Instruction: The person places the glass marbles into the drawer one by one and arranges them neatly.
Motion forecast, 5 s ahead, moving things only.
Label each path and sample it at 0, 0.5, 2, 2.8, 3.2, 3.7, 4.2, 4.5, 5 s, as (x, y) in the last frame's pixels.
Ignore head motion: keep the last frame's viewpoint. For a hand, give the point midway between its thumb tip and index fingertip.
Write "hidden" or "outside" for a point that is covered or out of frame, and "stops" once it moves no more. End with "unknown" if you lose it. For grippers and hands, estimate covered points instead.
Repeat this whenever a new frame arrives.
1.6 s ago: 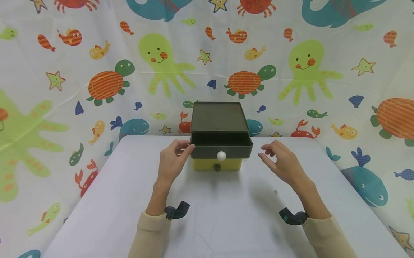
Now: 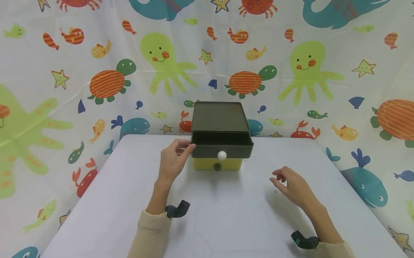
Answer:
small clear glass marble: (276, 191) (276, 191) hidden (273, 178) (270, 171) (267, 167) (262, 162) (259, 157) (251, 144)
right hand: (270, 179) (272, 186) (272, 197) (269, 181) (266, 174) (262, 169) (258, 164) (256, 159) (249, 147)

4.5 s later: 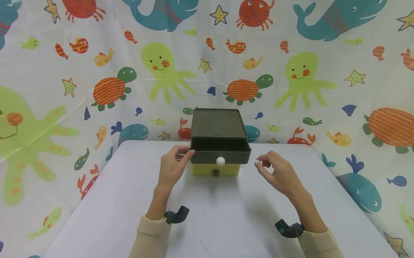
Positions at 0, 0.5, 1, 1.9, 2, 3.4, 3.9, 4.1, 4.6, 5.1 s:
small clear glass marble: (257, 162) (249, 150) (242, 146) hidden hidden hidden hidden hidden hidden hidden
dark green drawer with white knob: (221, 156) (221, 156) (221, 156) (221, 156) (221, 156) (221, 156) (221, 155) (221, 153) (220, 150) (220, 147)
left hand: (188, 150) (188, 151) (188, 151) (189, 151) (188, 151) (189, 152) (190, 152) (190, 150) (190, 145) (190, 142)
right hand: (254, 165) (247, 152) (240, 147) (236, 147) (236, 147) (242, 153) (244, 153) (244, 151) (242, 147) (241, 144)

